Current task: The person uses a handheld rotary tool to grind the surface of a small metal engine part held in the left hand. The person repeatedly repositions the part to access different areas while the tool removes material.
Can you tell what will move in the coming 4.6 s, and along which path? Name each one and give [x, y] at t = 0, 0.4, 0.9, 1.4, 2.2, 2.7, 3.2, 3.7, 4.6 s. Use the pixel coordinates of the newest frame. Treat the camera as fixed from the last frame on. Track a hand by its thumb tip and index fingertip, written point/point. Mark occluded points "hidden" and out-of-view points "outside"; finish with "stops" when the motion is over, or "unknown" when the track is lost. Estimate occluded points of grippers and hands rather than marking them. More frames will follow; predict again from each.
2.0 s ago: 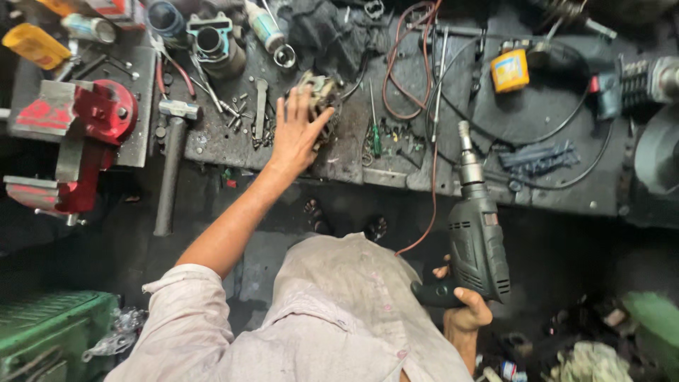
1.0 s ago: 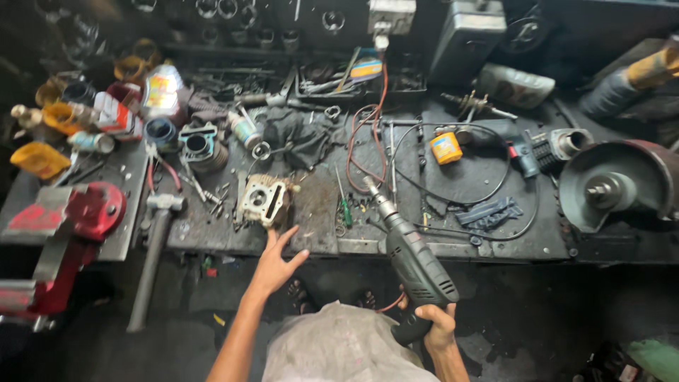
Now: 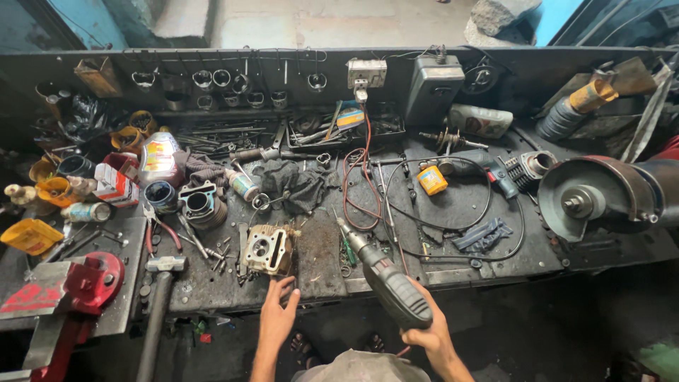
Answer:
dark gray corded electric drill: [390, 284] [348, 224] [331, 217] [333, 219] [333, 219] [333, 219] [333, 219] [312, 223] [406, 216]
small beige metal engine cylinder head: [269, 250] [269, 250] [269, 250] [269, 250] [268, 250] [298, 251] [298, 261] [305, 262] [297, 254]
left hand: [297, 291]/[292, 278] [293, 293]/[288, 280] [275, 316]/[276, 307] [243, 265]/[238, 257] [293, 259]/[243, 244] [302, 282]/[287, 232] [268, 271]/[256, 262] [282, 273]/[274, 266] [278, 239]/[279, 241]
right hand: [410, 336]/[403, 280] [356, 258]/[346, 222] [339, 250]/[332, 212] [340, 254]/[340, 218] [344, 272]/[341, 239] [348, 276]/[340, 243] [353, 277]/[346, 246] [358, 280]/[357, 233] [454, 310]/[443, 267]

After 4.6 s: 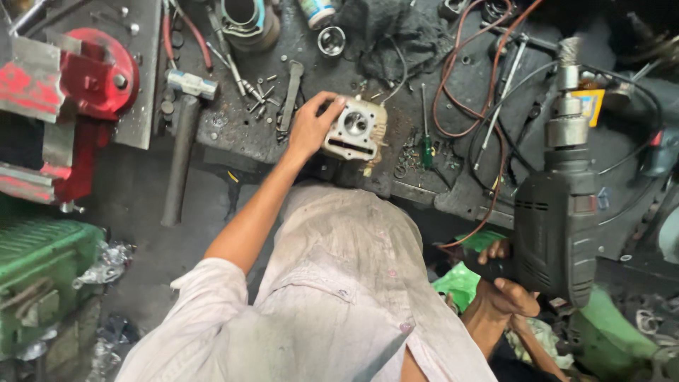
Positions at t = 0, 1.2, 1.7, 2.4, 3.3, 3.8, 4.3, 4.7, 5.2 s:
dark gray corded electric drill: [560, 218] [553, 260] [479, 314] [397, 298] [430, 317] [413, 316] [426, 377] [390, 351] [448, 314]
small beige metal engine cylinder head: [356, 129] [387, 160] [361, 116] [366, 114] [361, 124] [367, 129] [370, 130] [366, 127] [365, 129]
left hand: [340, 102]/[339, 101] [419, 144]/[415, 131] [384, 70]/[373, 69] [370, 67]/[364, 63] [369, 74]/[385, 89] [374, 98]/[381, 101] [379, 97]/[384, 101] [382, 95]/[387, 98] [376, 93]/[381, 97]
right hand: [505, 285]/[522, 237] [505, 291]/[499, 250] [448, 332]/[456, 292] [390, 305]/[406, 262] [384, 287]/[414, 256] [392, 290]/[419, 255] [454, 296]/[442, 221] [456, 253]/[423, 185] [460, 279]/[467, 217]

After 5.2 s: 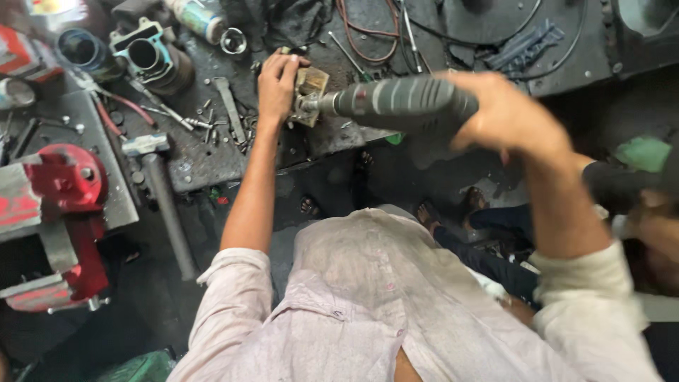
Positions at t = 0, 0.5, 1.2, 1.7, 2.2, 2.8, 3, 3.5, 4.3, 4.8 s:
dark gray corded electric drill: [395, 102] [361, 177] [374, 171] [405, 142] [366, 175] [370, 174] [390, 164] [375, 177] [385, 167] [371, 71]
small beige metal engine cylinder head: [307, 95] [299, 93] [299, 92] [307, 92] [300, 84] [311, 94] [311, 96] [312, 95] [312, 98] [306, 99]
left hand: [294, 57]/[303, 61] [284, 60]/[295, 65] [284, 58]/[295, 63] [289, 57]/[298, 59] [277, 48]/[289, 53] [302, 59]/[309, 61] stops
right hand: [449, 144]/[417, 86] [384, 229]/[396, 170] [392, 219]/[404, 166] [428, 189]/[421, 157] [379, 214]/[392, 162] [410, 222]/[398, 159] [415, 207]/[410, 150] [388, 207]/[397, 169] [428, 206]/[406, 143] [440, 99]/[407, 62]

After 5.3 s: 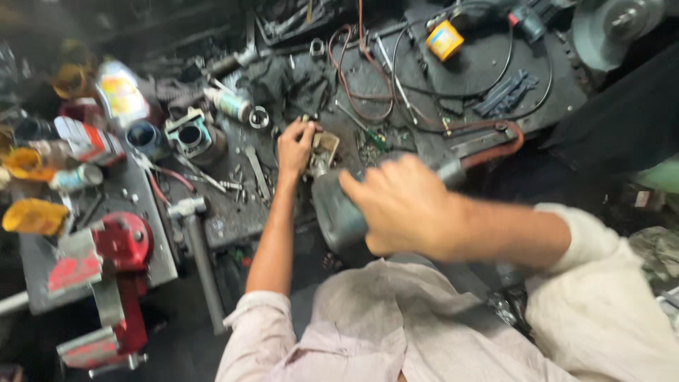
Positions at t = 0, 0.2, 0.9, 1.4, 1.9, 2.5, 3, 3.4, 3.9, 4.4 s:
dark gray corded electric drill: [342, 210] [356, 217] [374, 215] [378, 209] [401, 182] [384, 95] [325, 192] [361, 231] [374, 230] [435, 222]
left hand: [312, 124]/[317, 125] [309, 126]/[314, 127] [305, 124]/[312, 126] [305, 125]/[311, 127] [306, 127]/[312, 127] [305, 122]/[311, 124] [304, 122]/[311, 123] [307, 124]/[314, 126] [298, 126]/[305, 126] [298, 131]/[307, 130]
right hand: [385, 225]/[355, 179] [404, 251]/[370, 189] [418, 252]/[391, 190] [422, 247]/[392, 186] [439, 220]/[414, 167] [442, 106]/[426, 95] [373, 198]/[370, 172] [405, 276]/[382, 210] [391, 284]/[400, 229] [452, 275]/[444, 245]

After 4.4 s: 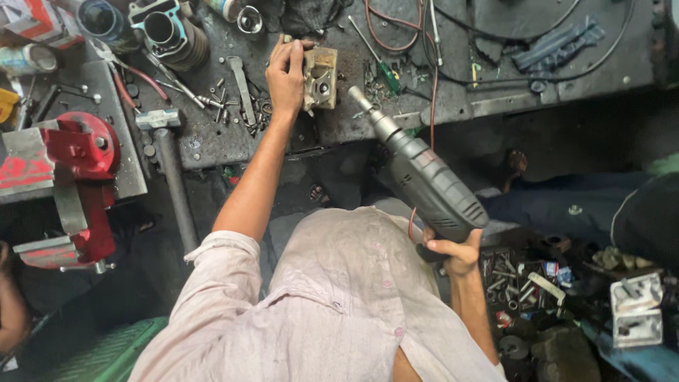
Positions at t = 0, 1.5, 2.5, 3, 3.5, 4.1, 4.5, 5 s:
dark gray corded electric drill: [430, 186] [423, 58] [409, 153] [405, 172] [401, 174] [396, 180] [395, 182] [403, 187]
left hand: [296, 44]/[308, 45] [305, 40]/[314, 41] [307, 38]/[314, 37] [319, 40]/[326, 43] stops
right hand: [432, 243]/[432, 211] [489, 90]/[446, 61] [424, 209]/[423, 173] [407, 225]/[409, 206] [405, 228]/[406, 211] [400, 233]/[401, 217] [399, 234]/[401, 218] [405, 238]/[407, 223]

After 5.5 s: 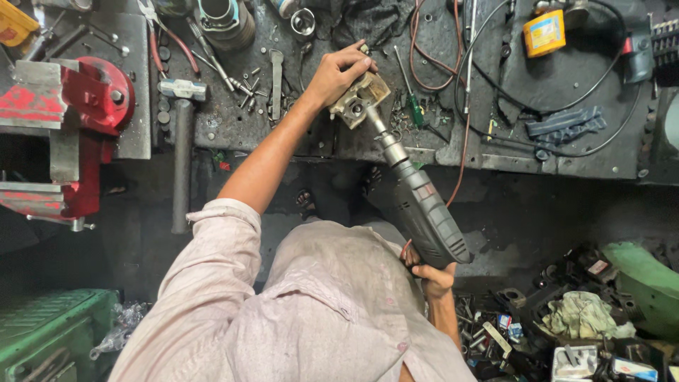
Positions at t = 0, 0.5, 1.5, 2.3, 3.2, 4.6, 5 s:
dark gray corded electric drill: [426, 212] [402, 213] [421, 230] [472, 156] [399, 194] [427, 206] [452, 210]
left hand: [368, 61]/[371, 68] [357, 71]/[363, 76] [359, 70]/[364, 75] [377, 62]/[376, 66] [374, 55]/[375, 63] [367, 58]/[369, 64] [364, 58]/[367, 65]
right hand: [418, 272]/[416, 256] [410, 268]/[412, 223] [421, 292]/[420, 266] [506, 222]/[487, 166] [422, 245]/[429, 171] [427, 265]/[438, 220] [452, 270]/[447, 240]

